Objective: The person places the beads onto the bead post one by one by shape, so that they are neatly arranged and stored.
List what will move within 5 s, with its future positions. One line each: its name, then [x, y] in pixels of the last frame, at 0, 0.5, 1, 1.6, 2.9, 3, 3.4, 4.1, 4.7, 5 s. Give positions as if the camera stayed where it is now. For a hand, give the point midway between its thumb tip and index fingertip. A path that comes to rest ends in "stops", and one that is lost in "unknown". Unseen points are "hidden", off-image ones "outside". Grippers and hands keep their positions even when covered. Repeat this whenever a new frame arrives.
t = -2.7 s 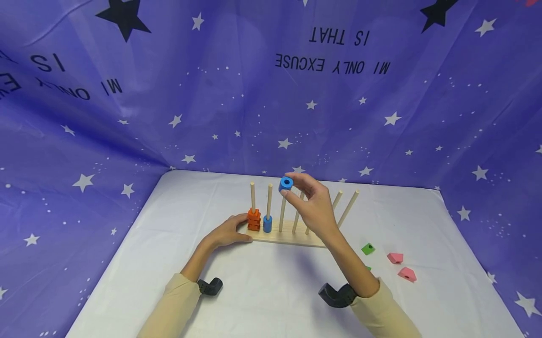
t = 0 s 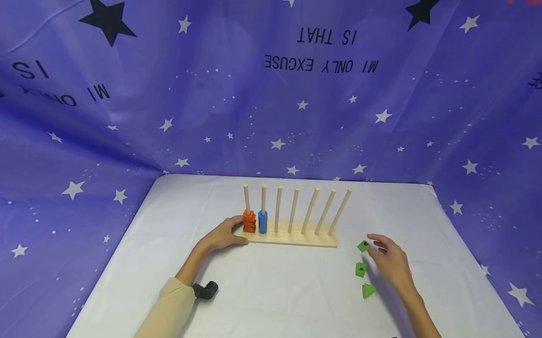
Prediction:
green triangular bead: [362, 246] [364, 246] [361, 249] [345, 222] [278, 196] [278, 203] [276, 223] [276, 228] stops
right hand: [367, 243] [367, 249] [362, 251] [347, 224] [277, 196] [276, 203] [275, 224] [275, 229] [294, 236] [335, 248]

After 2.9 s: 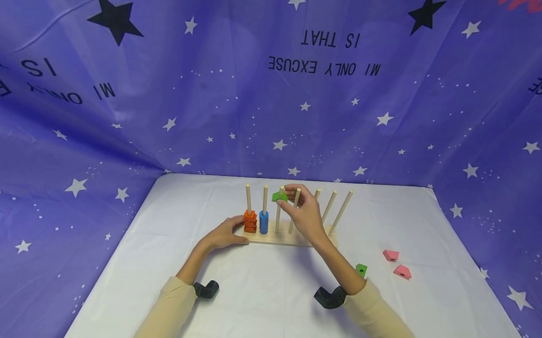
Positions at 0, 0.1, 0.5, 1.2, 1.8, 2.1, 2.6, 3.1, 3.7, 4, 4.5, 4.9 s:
green triangular bead: [280, 196] [279, 203] [278, 223] [277, 228] stops
green triangular bead: [362, 270] [362, 270] [362, 270] [362, 270] [362, 270] [361, 270] [361, 269] [355, 262] [323, 225] [305, 200] [285, 184] [281, 185]
right hand: [279, 197] [278, 203] [276, 225] [276, 230] [295, 237] [336, 249] [362, 270] [354, 265] [320, 228] [301, 203] [281, 185] [280, 187]

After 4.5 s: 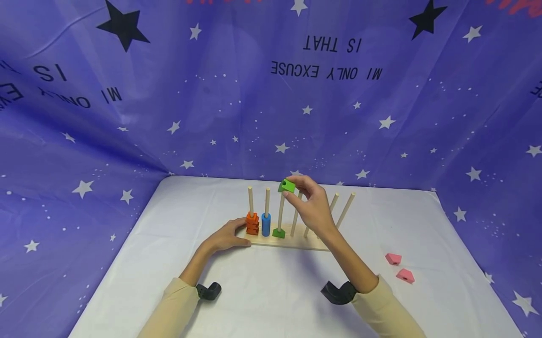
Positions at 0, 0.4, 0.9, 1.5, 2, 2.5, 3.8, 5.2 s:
green triangular bead: [287, 186] [283, 187] [282, 196] [280, 227] stops
green triangular bead: [370, 294] [370, 294] [370, 294] [370, 294] [370, 294] [370, 294] [368, 293] [313, 213]
right hand: [284, 188] [282, 189] [281, 199] [278, 229] [278, 231] [291, 235] [365, 292] [314, 216]

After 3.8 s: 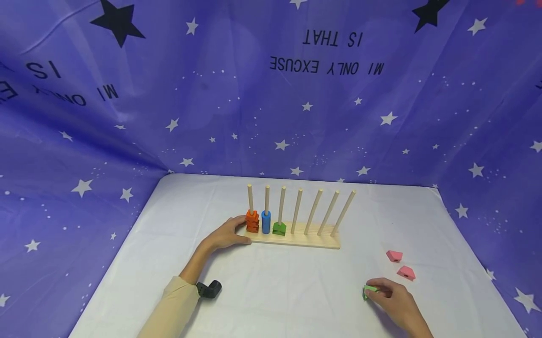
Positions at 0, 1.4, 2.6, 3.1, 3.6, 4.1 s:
green triangular bead: [368, 291] [313, 212] [283, 193] [280, 216] [280, 222] [280, 222]
right hand: [365, 290] [314, 215] [281, 194] [278, 216] [279, 223] [292, 227]

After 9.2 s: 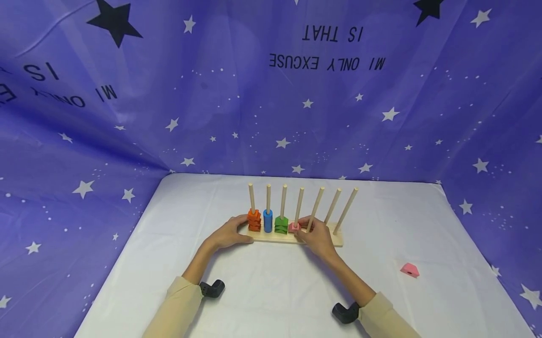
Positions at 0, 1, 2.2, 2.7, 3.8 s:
pink trapezoid bead: [410, 269] hidden [405, 272] [391, 243] [307, 185]
right hand: [295, 229] [378, 247] [409, 271] [392, 243] [306, 186]

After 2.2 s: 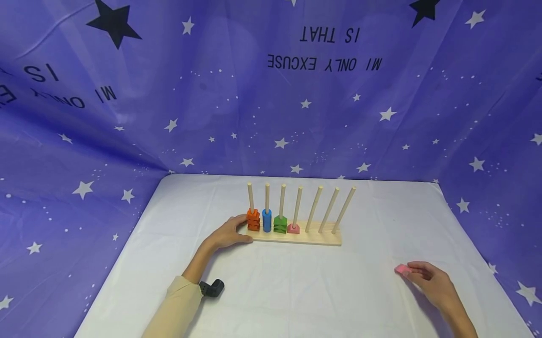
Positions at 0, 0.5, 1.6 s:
pink trapezoid bead: [403, 270] [389, 241] [305, 185]
right hand: [406, 269] [390, 242] [304, 185]

